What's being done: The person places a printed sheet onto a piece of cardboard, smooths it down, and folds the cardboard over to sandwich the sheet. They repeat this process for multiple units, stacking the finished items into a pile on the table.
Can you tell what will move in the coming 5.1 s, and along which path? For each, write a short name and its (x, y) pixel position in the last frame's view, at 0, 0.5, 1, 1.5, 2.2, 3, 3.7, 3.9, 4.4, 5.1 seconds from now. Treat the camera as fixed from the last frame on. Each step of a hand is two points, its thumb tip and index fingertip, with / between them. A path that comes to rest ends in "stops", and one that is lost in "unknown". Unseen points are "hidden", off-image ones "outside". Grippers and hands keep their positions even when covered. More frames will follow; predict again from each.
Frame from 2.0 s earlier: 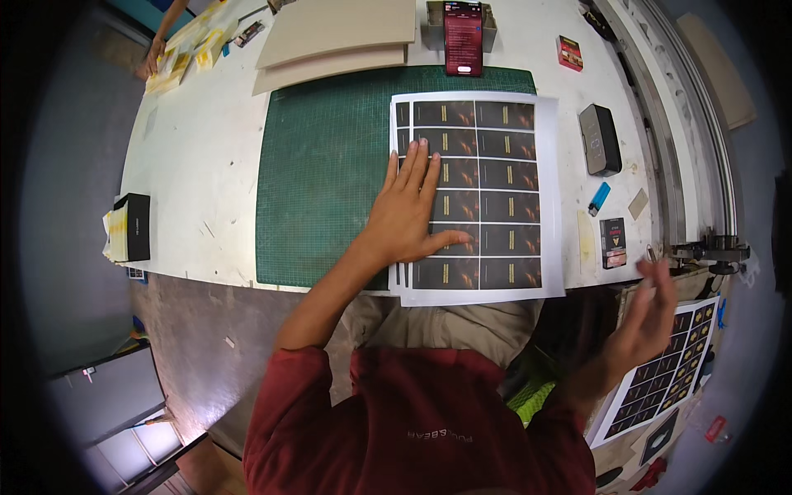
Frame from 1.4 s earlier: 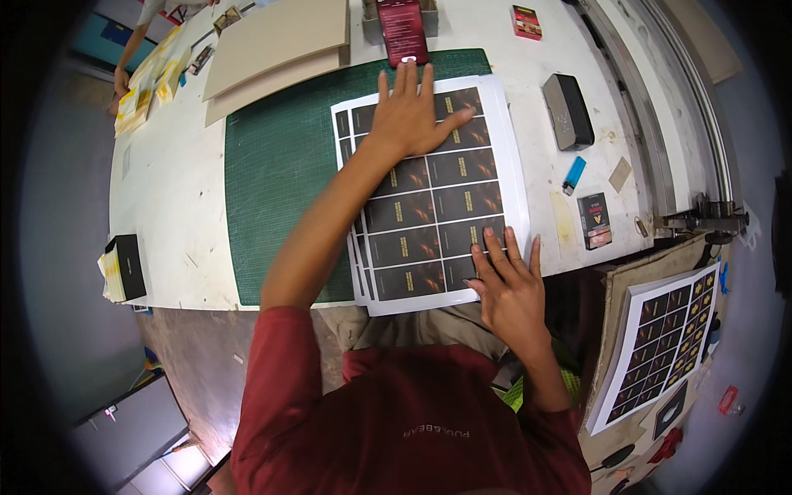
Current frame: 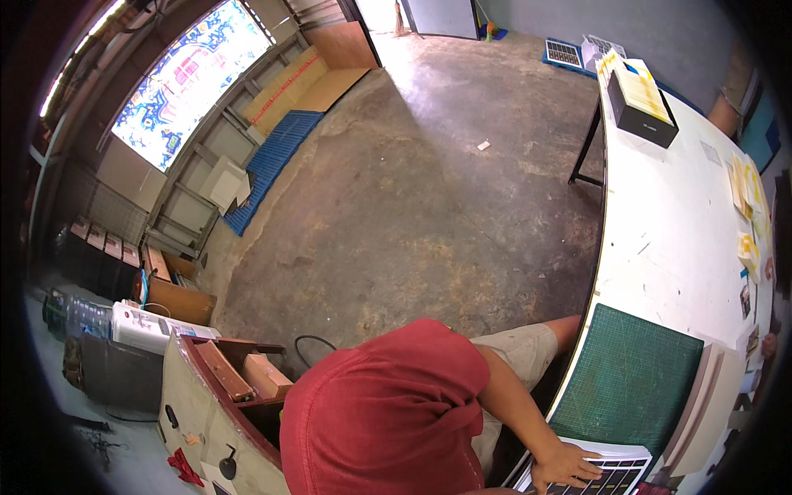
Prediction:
stack of printed sheets: (606, 473) (584, 484) (568, 489) stops
left hand: outside/(588, 484) (541, 489)/(592, 471) (599, 471)/(624, 438) (611, 469)/(623, 448) (626, 473)/(630, 451) (581, 445)/(598, 432) (593, 471)/(629, 451) (588, 476)/(626, 457) outside/(643, 493) unknown

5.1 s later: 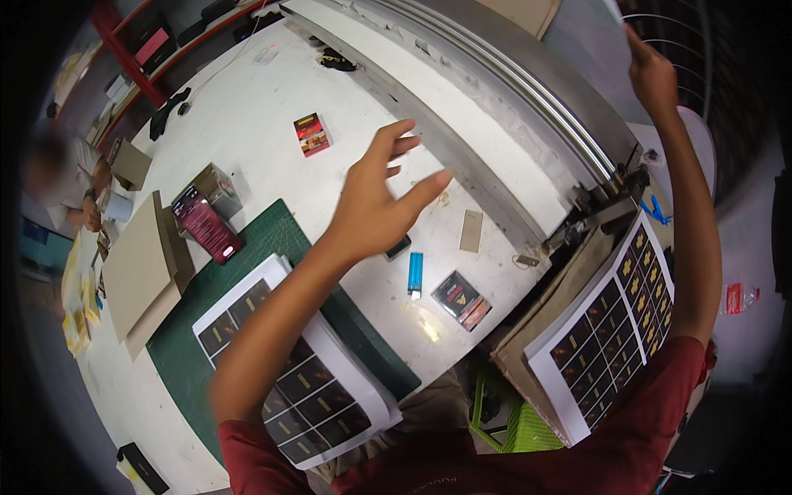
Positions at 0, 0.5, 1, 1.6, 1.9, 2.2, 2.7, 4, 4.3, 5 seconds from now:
printed label sheet: (600, 25) (537, 39) (417, 119) (109, 369) (151, 407) (263, 404) (251, 403) (255, 396) (253, 398) (244, 409)
brown cardboard sheet: (136, 262) (136, 262) (136, 262) (136, 262) (136, 262) (136, 262) (136, 262) (147, 280) (264, 285) (312, 340)
left hand: (441, 179)/(408, 125) (496, 89)/(482, 101) (382, 135)/(367, 141) (93, 412)/(84, 366) (151, 473)/(116, 440) (205, 449)/(187, 427) (199, 437)/(181, 417) stops
right hand: (633, 53)/(621, 29) (546, 81)/(530, 70) (577, 174)/(570, 131) (116, 301)/(51, 259) (66, 285)/(59, 260) (229, 352)/(202, 333) (334, 383)/(322, 366) (155, 268)/(153, 239) (255, 214)/(264, 170) (298, 280)/(299, 253)

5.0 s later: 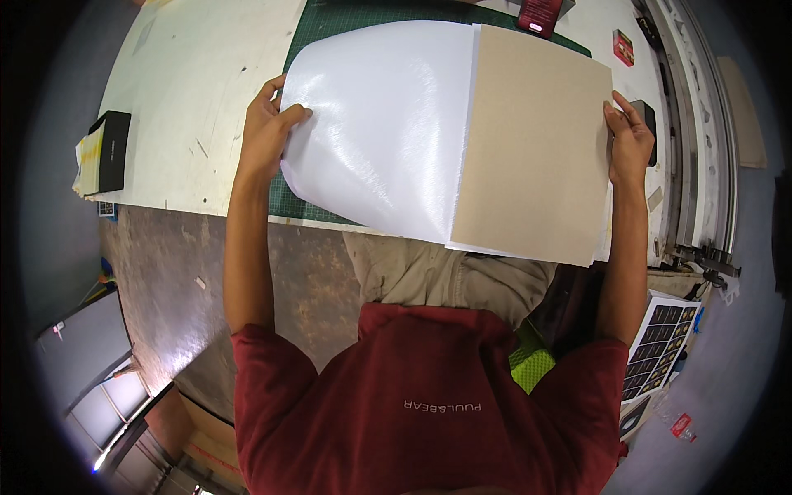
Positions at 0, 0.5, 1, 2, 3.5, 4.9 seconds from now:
printed label sheet: (408, 134) (409, 136) (406, 135) (402, 132) (531, 143) (532, 137)
left hand: (306, 114)/(294, 81) (306, 114)/(293, 80) (306, 115)/(293, 81) (306, 116)/(291, 81) (513, 155)/(491, 80) (593, 157)/(592, 108)
right hand: (605, 108)/(611, 97) (605, 105)/(610, 94) (599, 105)/(605, 94) (591, 104)/(598, 94) (656, 220)/(663, 203) (548, 251)/(545, 230)

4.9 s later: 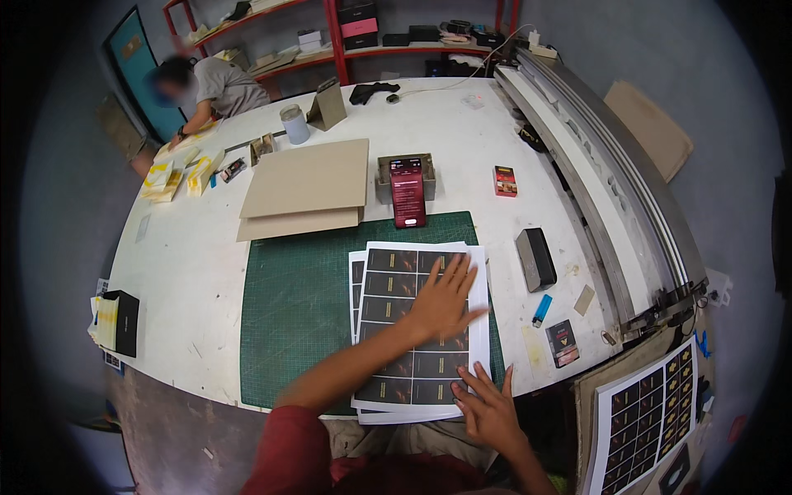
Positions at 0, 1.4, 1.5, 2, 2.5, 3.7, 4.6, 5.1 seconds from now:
stack of printed sheets: (402, 416) (402, 416) (412, 343) (404, 340) (410, 331) (433, 331) (458, 328) (453, 330)
left hand: (482, 314)/(471, 270) (394, 261)/(361, 231) (368, 261)/(338, 245) (380, 264)/(369, 264) (350, 364)/(356, 336) (336, 363)/(345, 341) (351, 281)/(360, 279) (349, 281)/(359, 282)
right hand: (464, 405)/(454, 390) (439, 398)/(455, 356) (452, 365)/(474, 327) (449, 275)/(462, 259) (483, 350)/(480, 318) (477, 355)/(480, 325) (443, 287)/(457, 260) (454, 289)/(465, 259)

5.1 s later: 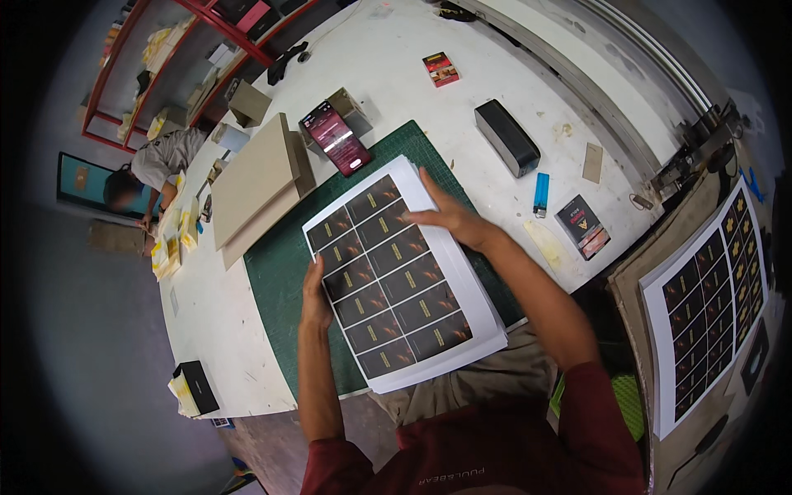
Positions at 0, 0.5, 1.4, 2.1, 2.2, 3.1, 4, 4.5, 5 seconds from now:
stack of printed sheets: (394, 278) (395, 277) (395, 277) (411, 267) (408, 271) (405, 277) (407, 278) (399, 278) (398, 275)
printed label sheet: (394, 278) (395, 277) (395, 277) (410, 268) (407, 271) (405, 277) (407, 278) (399, 278) (398, 275)
left hand: (317, 255)/(335, 248) (326, 240)/(332, 238) (336, 354)/(342, 311) (407, 367)/(385, 348) (411, 367)/(387, 347) (389, 199)/(368, 199) (392, 210)/(370, 196) (387, 205)/(370, 192) (383, 205)/(358, 170)
right hand: (411, 216)/(429, 172) (406, 193)/(423, 168) (504, 271)/(484, 229) (529, 310)/(525, 290) (521, 321)/(514, 282) (473, 364)/(463, 354) (484, 372)/(467, 362) (462, 360)/(448, 342) (639, 357)/(655, 338)

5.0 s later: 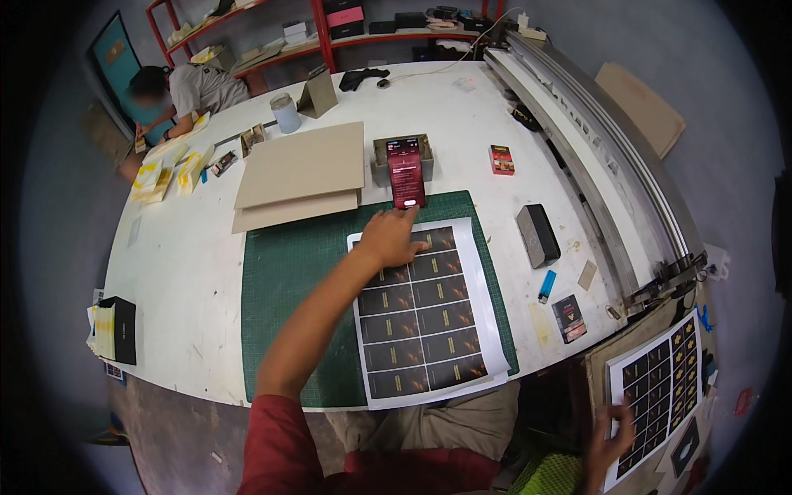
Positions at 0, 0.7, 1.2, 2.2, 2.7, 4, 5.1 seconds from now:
printed label sheet: (656, 394) (662, 388) (664, 382) (715, 227) (717, 159) (590, 176) (369, 342)
left hand: (426, 248)/(413, 209) (462, 294)/(450, 246) (509, 377)/(497, 305) (299, 315)/(293, 295) (568, 250)/(576, 231) (563, 181)/(555, 182) (273, 370)/(273, 340)
right hand: (601, 416)/(613, 404) (616, 427)/(639, 402) (634, 417)/(642, 404) unknown

